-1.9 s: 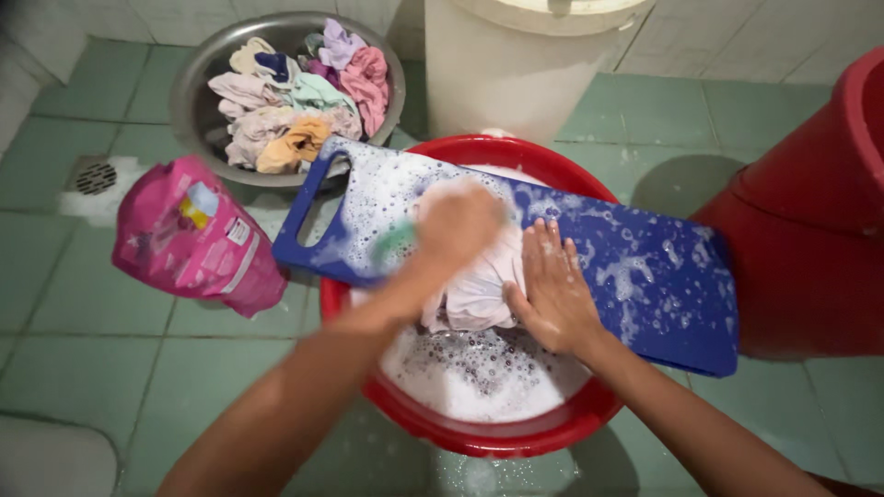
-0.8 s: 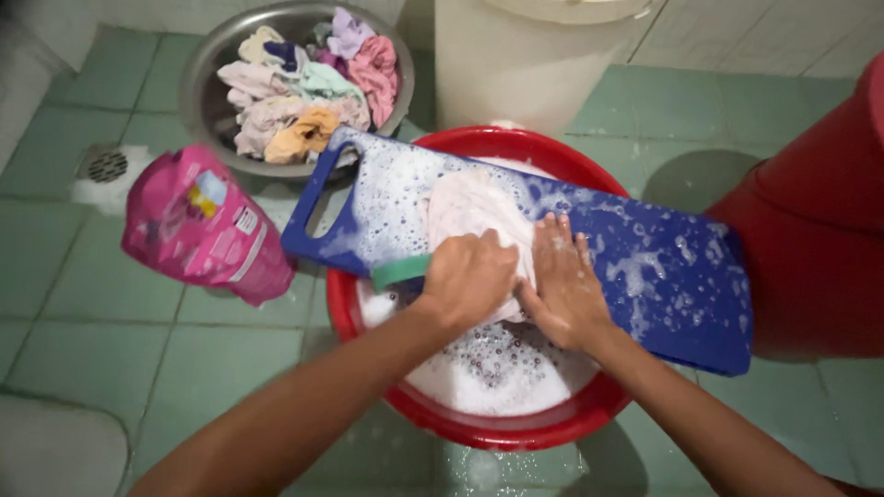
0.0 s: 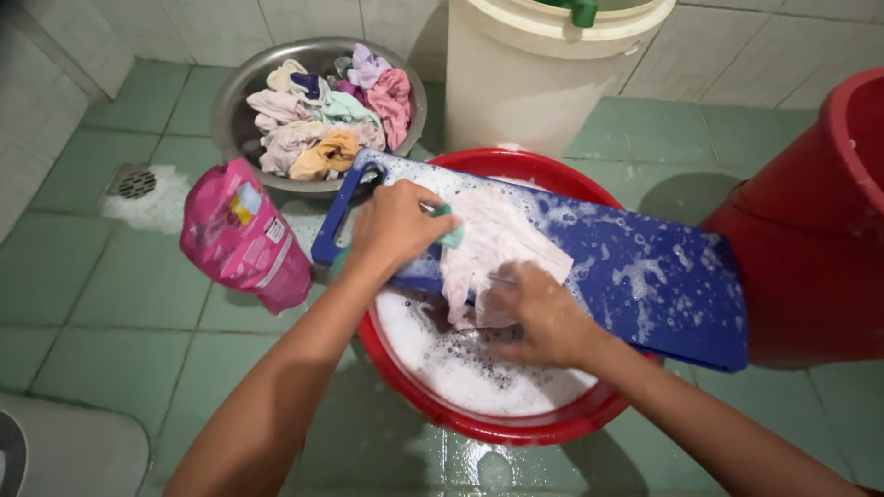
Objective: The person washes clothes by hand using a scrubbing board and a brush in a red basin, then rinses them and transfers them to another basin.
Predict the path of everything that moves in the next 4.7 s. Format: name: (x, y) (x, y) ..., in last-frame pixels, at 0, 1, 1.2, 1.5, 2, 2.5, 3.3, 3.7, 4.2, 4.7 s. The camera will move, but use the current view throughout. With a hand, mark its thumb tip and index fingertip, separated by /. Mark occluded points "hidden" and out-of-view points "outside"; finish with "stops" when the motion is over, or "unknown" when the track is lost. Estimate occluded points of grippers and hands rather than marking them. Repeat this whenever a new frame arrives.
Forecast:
green scrub brush: (437, 221) (452, 231) (463, 221) (448, 237) (510, 243) (474, 250) (382, 218) (369, 213) (436, 254) (414, 220)
pale pink garment: (497, 251) (519, 260) (525, 255) (540, 253) (575, 267) (567, 263) (482, 242) (480, 240) (462, 223) (493, 244)
left hand: (452, 226)/(437, 210) (468, 224)/(483, 223) (478, 206)/(488, 209) (492, 237)/(488, 234) (543, 266)/(528, 245) (518, 237)/(511, 248) (436, 198)/(417, 196) (446, 211)/(438, 213) (484, 231)/(475, 233) (467, 200)/(463, 200)
right hand: (509, 330)/(497, 290) (558, 291)/(557, 283) (573, 249)/(569, 244) (592, 224)/(593, 222) (571, 224)/(564, 228) (600, 231)/(580, 204) (521, 271)/(526, 230) (521, 273)/(528, 227) (517, 267)/(531, 224) (520, 271)/(536, 229)

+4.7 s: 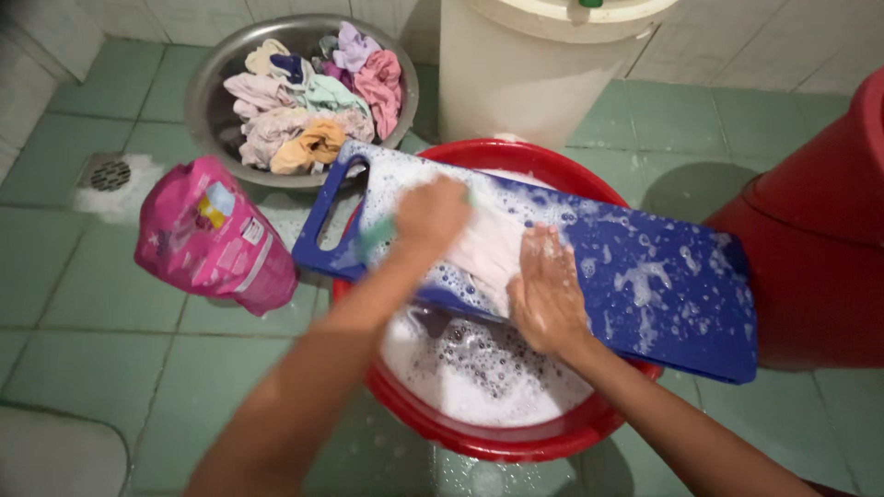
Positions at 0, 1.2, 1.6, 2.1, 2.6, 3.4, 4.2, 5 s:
green scrub brush: (401, 224) (431, 223) (425, 171) (352, 193) (369, 215) (355, 213) (379, 199) (424, 205)
pale pink garment: (486, 248) (510, 251) (495, 236) (493, 250) (486, 244) (483, 245) (482, 251) (529, 221)
left hand: (458, 202)/(453, 201) (471, 250)/(472, 232) (437, 218)/(427, 190) (414, 188)/(388, 170) (434, 194)/(430, 200) (424, 201)/(417, 204) (405, 188)/(404, 171) (534, 159)/(543, 150)
right hand: (515, 279)/(533, 233) (549, 278)/(529, 246) (572, 233)/(572, 233) (567, 245)/(565, 222) (528, 274)/(542, 231) (526, 276)/(541, 232) (516, 244)/(521, 234) (523, 281)/(525, 233)

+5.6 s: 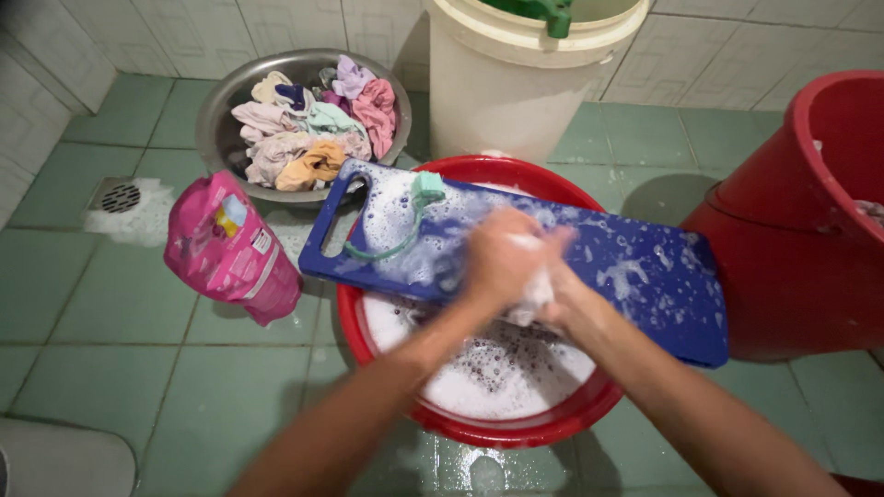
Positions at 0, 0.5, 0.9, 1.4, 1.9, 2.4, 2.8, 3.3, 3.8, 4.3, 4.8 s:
pale pink garment: (532, 279) (523, 303) (508, 292) (540, 228) (742, 170) hidden hidden hidden hidden hidden hidden
small peach cloth: hidden hidden hidden hidden hidden hidden hidden (515, 359) (475, 334) (508, 345) (440, 363)
left hand: (543, 229)/(531, 228) (556, 298)/(549, 293) (515, 282)/(517, 295) (575, 174)/(544, 199) (736, 132)/(740, 152) (726, 255)/(708, 262) (466, 339)/(472, 300) (490, 375)/(502, 368) (456, 328)/(443, 329) (520, 342)/(514, 336) (455, 296)/(444, 288)
right hand: (525, 231)/(500, 246) (507, 266)/(508, 278) (505, 242)/(523, 256) (544, 172)/(513, 196) (800, 157)/(762, 147) (816, 238)/(827, 219) (548, 332)/(519, 264) (521, 368)/(510, 341) (503, 314)/(485, 324) (492, 318)/(481, 319) (502, 319)/(513, 309)

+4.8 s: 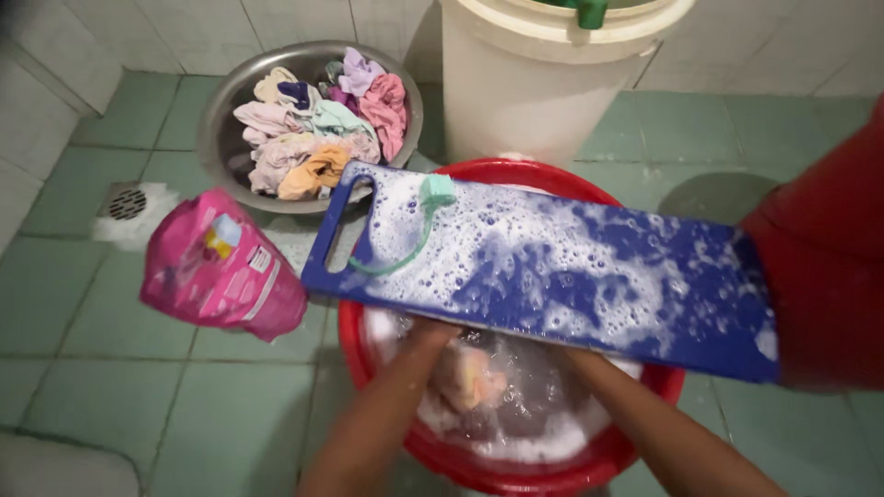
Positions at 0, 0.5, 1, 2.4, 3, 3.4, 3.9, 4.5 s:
blue scrubbing board: (541, 271) (541, 271) (537, 247) (541, 239) stops
bunch of orange, blue and pastel clothes: (309, 166) (309, 166) (309, 166) (336, 56) (439, 362) (469, 384) (479, 410) (502, 404)
pale pink underwear: hidden hidden hidden outside (487, 259) stops
left hand: (473, 309)/(462, 299) (442, 306)/(444, 298) (358, 261)/(344, 265) (349, 78)/(363, 79) (433, 403)/(447, 315) (439, 338)/(437, 325) (428, 389)/(435, 352) (459, 370)/(454, 365)
right hand: (524, 332)/(537, 319) (503, 320)/(487, 329) (401, 227)/(406, 240) (472, 34)/(435, 46) (473, 390)/(467, 321) (498, 411)/(529, 389) (547, 408)/(531, 396) (523, 392)/(508, 340)

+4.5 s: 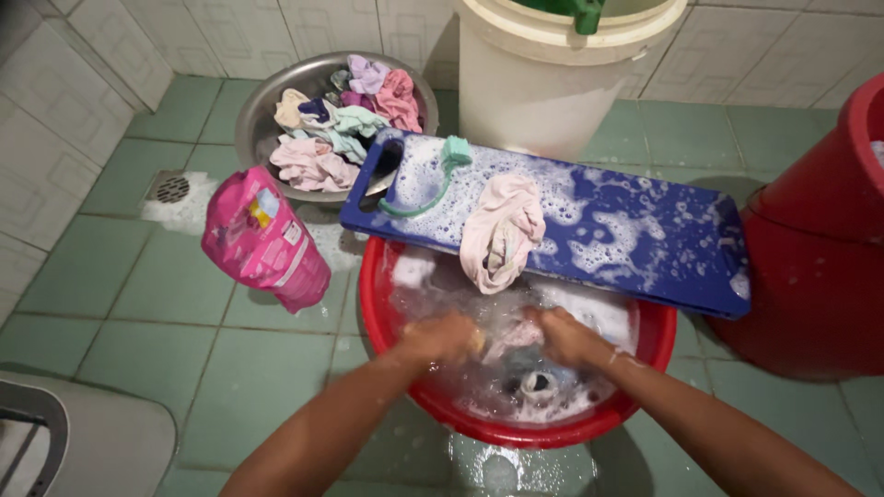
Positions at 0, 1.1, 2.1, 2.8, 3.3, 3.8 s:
pink detergent pouch: (264, 237) (282, 242) (75, 275) (64, 282) stops
steel basin: (337, 127) (337, 127) (337, 127) (314, 144) (258, 249) (256, 253)
bunch of orange, blue and pastel clothes: (508, 352) (475, 342) (343, 310) stops
bunch of pink and lilac clothes: (387, 91) (387, 91) (387, 91) (387, 91) (387, 91) (325, 221)
left hand: (469, 336)/(465, 334) (297, 207)/(268, 186) outside (298, 224)/(297, 224) (241, 319)/(250, 297) (325, 264)/(327, 237)
right hand: (527, 355)/(516, 311) (436, 336)/(452, 321) (259, 255)/(244, 214) (371, 241)/(331, 216) (370, 237)/(337, 217) (359, 248)/(339, 229)

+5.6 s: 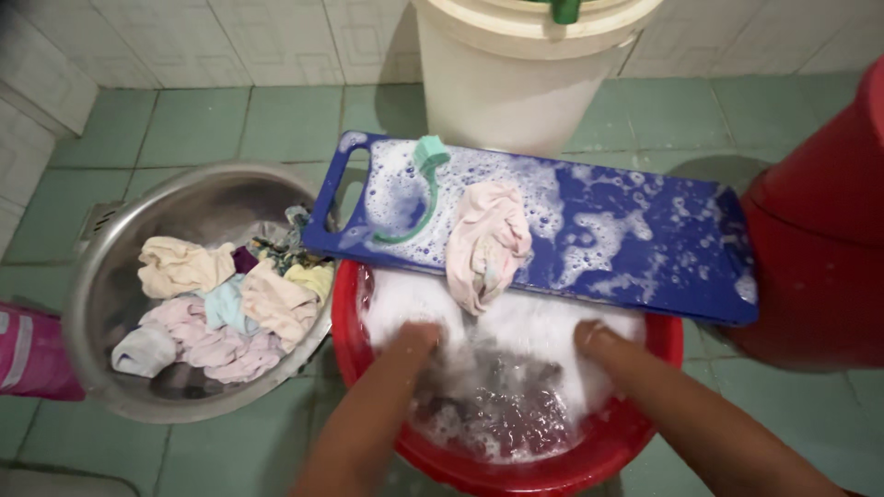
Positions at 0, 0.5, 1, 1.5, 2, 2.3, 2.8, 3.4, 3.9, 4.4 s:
pale pink underwear: (486, 246) (498, 241) (465, 316) (464, 364) (495, 261) (542, 317) (529, 327) (514, 320) (504, 331) (538, 353)
bunch of pink and lilac clothes: (488, 371) (495, 383) (504, 399) stops
left hand: (455, 354)/(439, 317) (493, 292)/(464, 234) (472, 357)/(475, 340) (453, 404)/(450, 390) (437, 229)/(447, 233) (543, 248)/(547, 259) (501, 258)/(498, 271) (474, 331)/(471, 313) (469, 316)/(475, 311) (554, 291)/(550, 305)
right hand: (545, 363)/(546, 337) (541, 290)/(546, 301) (487, 366)/(472, 332) (501, 393)/(486, 375) (553, 246)/(529, 251) (527, 270)/(505, 283) (549, 312)/(534, 317) (588, 315)/(569, 306) (553, 339)/(545, 332) (515, 297)/(497, 304)

